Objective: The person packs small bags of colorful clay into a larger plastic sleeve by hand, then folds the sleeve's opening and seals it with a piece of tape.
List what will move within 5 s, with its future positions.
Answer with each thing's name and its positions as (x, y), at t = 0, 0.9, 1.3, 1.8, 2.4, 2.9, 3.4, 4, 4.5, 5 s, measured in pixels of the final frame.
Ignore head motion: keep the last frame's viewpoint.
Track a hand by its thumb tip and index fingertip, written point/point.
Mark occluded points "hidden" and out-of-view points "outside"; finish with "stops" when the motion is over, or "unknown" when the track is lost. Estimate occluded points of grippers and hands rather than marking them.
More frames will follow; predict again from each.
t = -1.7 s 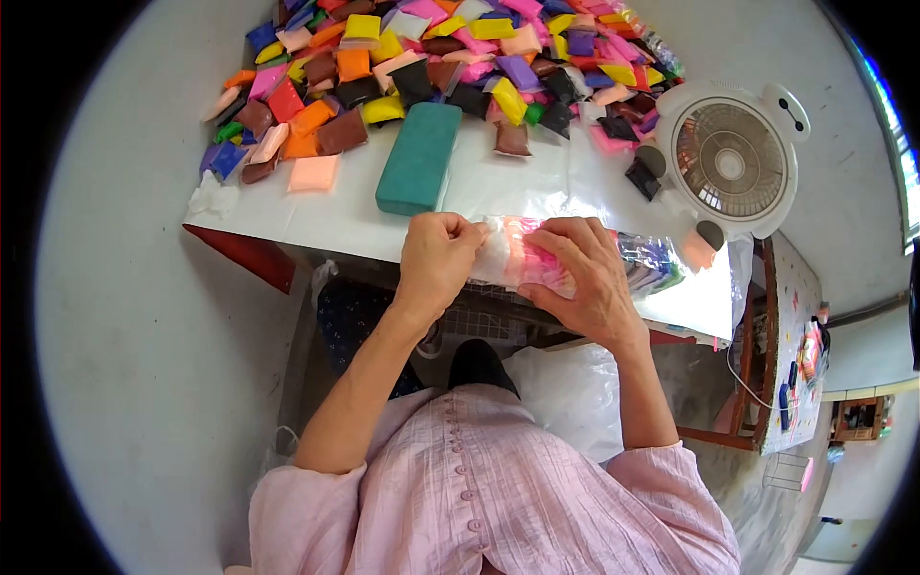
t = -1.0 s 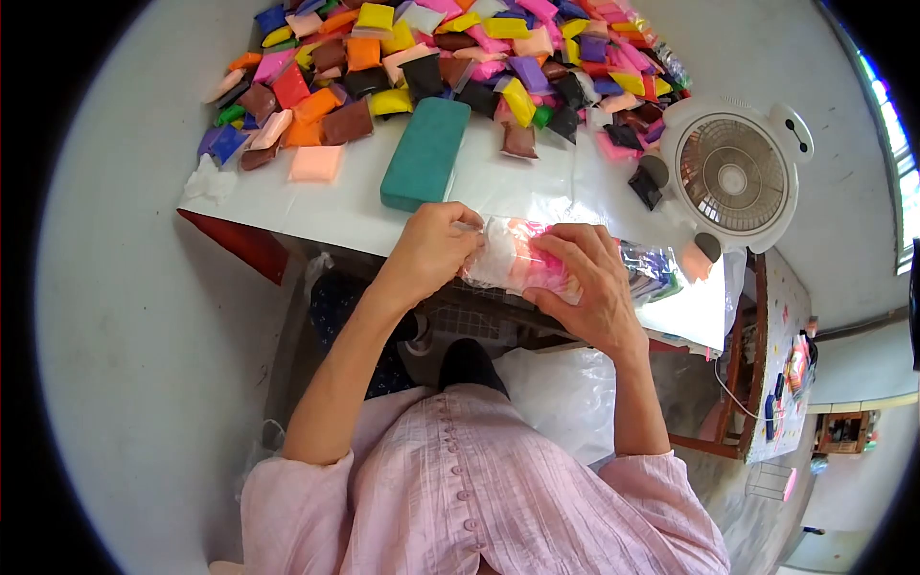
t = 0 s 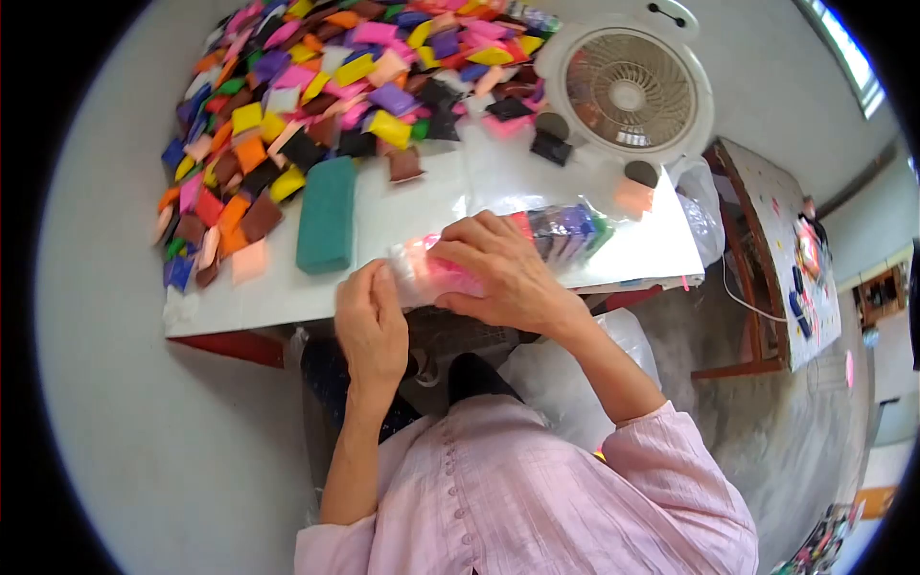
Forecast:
clear plastic sleeve of colorful clay bags: (500, 252) (513, 248) (513, 246) (512, 248) (511, 250) (505, 252) (505, 250) (489, 252) (490, 252) (516, 237)
left hand: (384, 273)/(380, 263) (595, 188)/(602, 185) (614, 191)/(619, 192) (614, 186)/(623, 200) (606, 181)/(615, 194) (591, 193)/(606, 182) (594, 191)/(605, 184) (537, 263)/(522, 202) (527, 270)/(526, 207) (539, 262)/(551, 194)
right hand: (452, 300)/(440, 256) (609, 204)/(606, 220) (620, 204)/(622, 200) (616, 214)/(613, 214) (609, 215)/(603, 225) (599, 220)/(598, 230) (599, 222)/(597, 223) (554, 258)/(572, 226) (555, 260)/(578, 229) (665, 203)/(621, 208)

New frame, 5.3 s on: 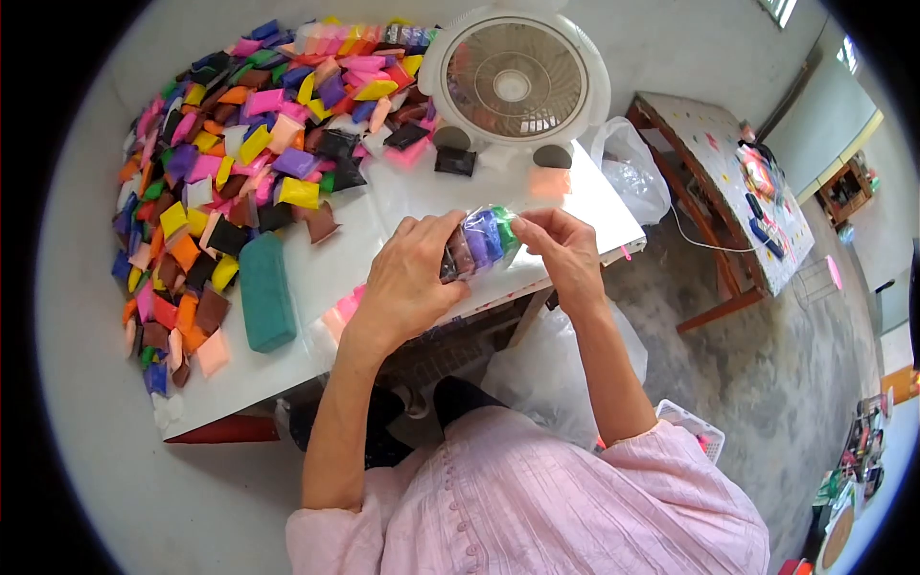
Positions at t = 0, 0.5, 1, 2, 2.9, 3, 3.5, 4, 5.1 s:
clear plastic sleeve of colorful clay bags: (425, 270) (429, 293) (428, 294) (424, 285) (436, 283) (437, 283) (440, 281) (443, 281) (435, 282)
left hand: (463, 289)/(458, 219) (492, 213)/(502, 223) (484, 221)/(484, 233) (486, 293)/(475, 203) (485, 308)/(490, 199) (487, 308)/(490, 199) (487, 309)/(491, 197) (491, 309)/(503, 215) (489, 305)/(499, 223)
right hand: (514, 224)/(513, 223) (514, 216)/(506, 227) (512, 216)/(511, 232) (501, 232)/(505, 233) (514, 242)/(513, 251) (517, 243)/(514, 250) (536, 230)/(517, 252) (562, 212)/(533, 243) (536, 222)/(524, 238)

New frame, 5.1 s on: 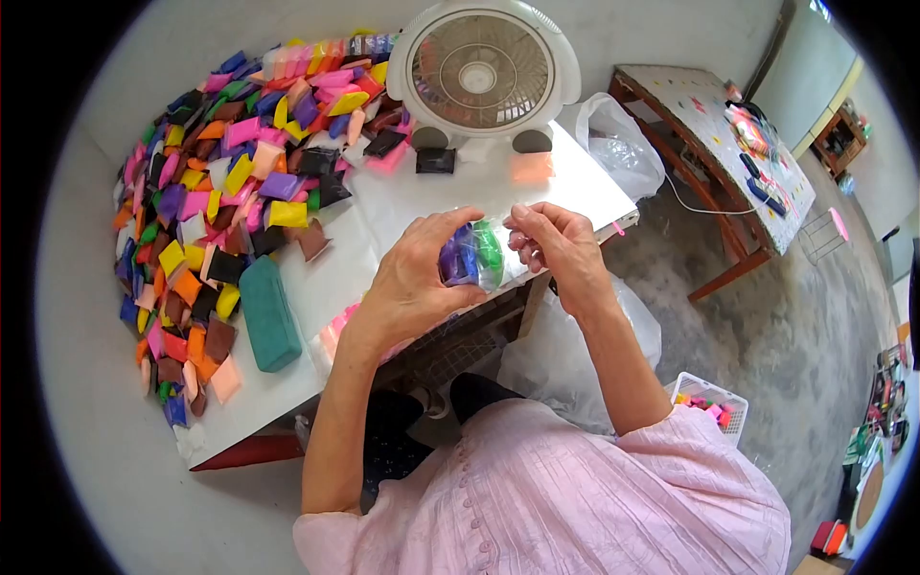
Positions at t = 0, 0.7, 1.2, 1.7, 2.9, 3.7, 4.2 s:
left hand: (478, 299)/(476, 216) (475, 292)/(474, 218) (477, 293)/(474, 218) (481, 299)/(476, 216) (473, 296)/(474, 220) (477, 297)/(488, 247) (476, 295)/(486, 248)
right hand: (512, 209)/(505, 227) (497, 233)/(500, 244) (495, 238)/(501, 247) (494, 246)/(496, 247) (521, 231)/(513, 241) (505, 251)/(516, 251) (507, 252)/(524, 245)

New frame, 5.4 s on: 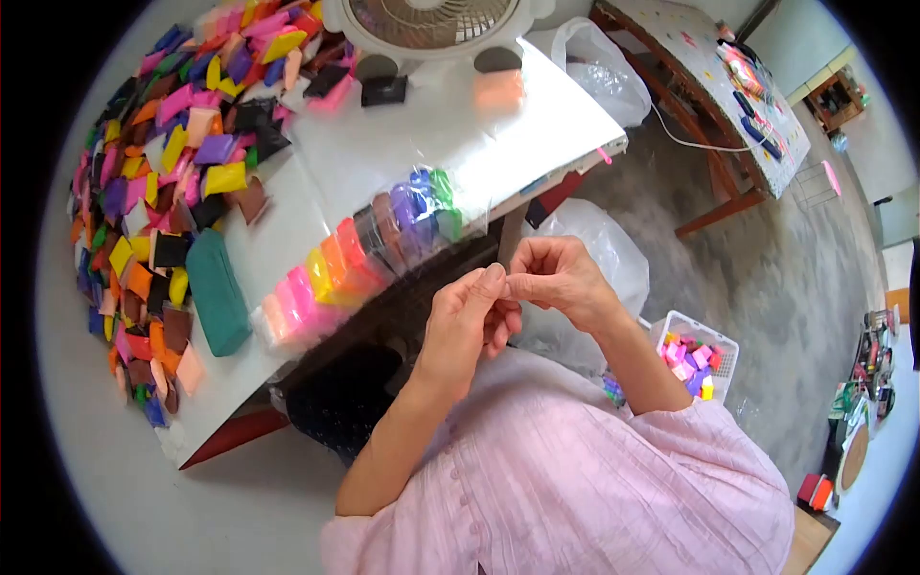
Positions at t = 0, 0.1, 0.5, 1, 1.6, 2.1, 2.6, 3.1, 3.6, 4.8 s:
left hand: (493, 264)/(515, 301) (493, 278)/(513, 311) (488, 317)/(509, 330) (488, 325)/(509, 334) (524, 348)/(538, 353) (531, 347)/(547, 356) (523, 349)/(530, 353) (523, 354)/(527, 351) (526, 360)/(530, 355) (523, 349)/(529, 350)
right hand: (498, 284)/(519, 284) (499, 294)/(518, 294) (497, 315)/(512, 319) (498, 321)/(517, 322) (527, 338)/(543, 328) (537, 347)/(553, 330) (536, 352)/(551, 335) (537, 353)/(554, 336) (541, 356)/(554, 339) (536, 349)/(552, 335)

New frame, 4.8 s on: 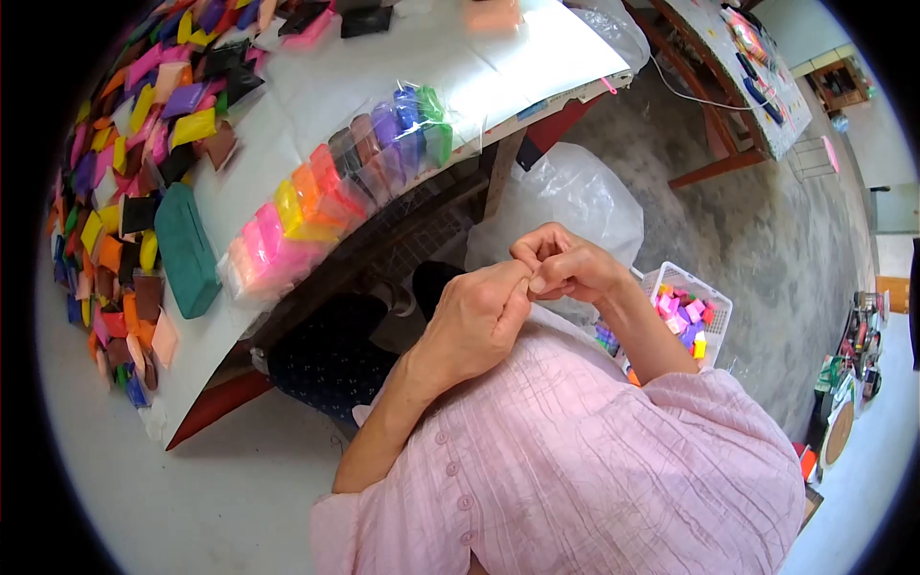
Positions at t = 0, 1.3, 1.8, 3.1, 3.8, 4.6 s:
left hand: (523, 286)/(529, 288) (484, 235)/(510, 270) (416, 258)/(435, 278) (432, 295)/(441, 260) (234, 365)/(230, 344) (248, 339)/(242, 321)
right hand: (537, 286)/(555, 271) (501, 246)/(526, 255) (542, 159)/(528, 156) (443, 254)/(441, 293) (433, 99)/(429, 98) (351, 213)/(294, 145)

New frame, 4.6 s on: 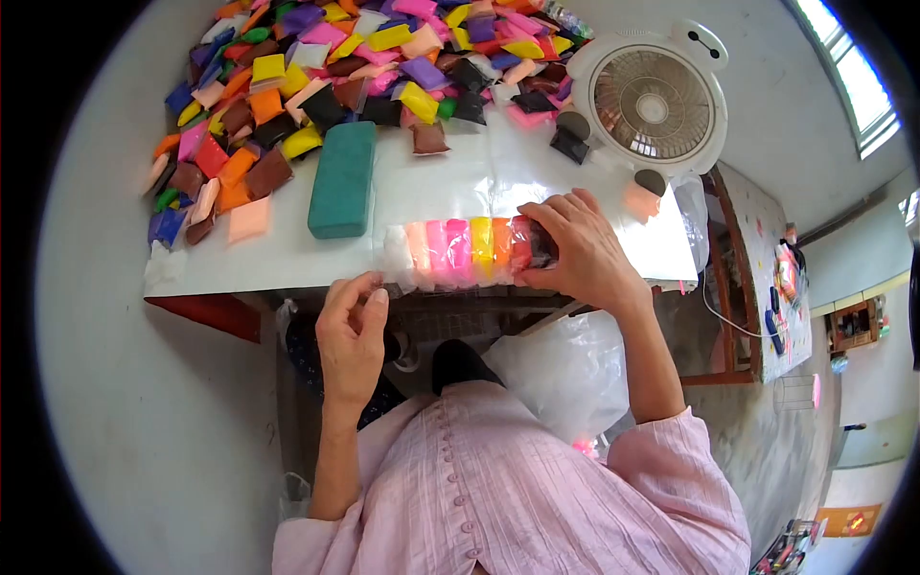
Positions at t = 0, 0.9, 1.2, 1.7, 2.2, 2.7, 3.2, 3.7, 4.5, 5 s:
left hand: (381, 294)/(378, 277) (485, 240)/(478, 231) (484, 233)/(474, 230) (480, 233)/(461, 221) (469, 229)/(467, 228) (463, 233)/(466, 228) (462, 232)/(465, 227) (464, 232)/(465, 228) (461, 232)/(466, 229) (379, 227)/(395, 214)
right hand: (526, 276)/(527, 207) (535, 273)/(536, 216) (534, 244)/(537, 219) (503, 231)/(511, 218) (525, 219)/(503, 212) (530, 231)/(505, 232) (524, 239)/(492, 240) (551, 232)/(522, 233) (604, 232)/(578, 232) (515, 279)/(505, 225)

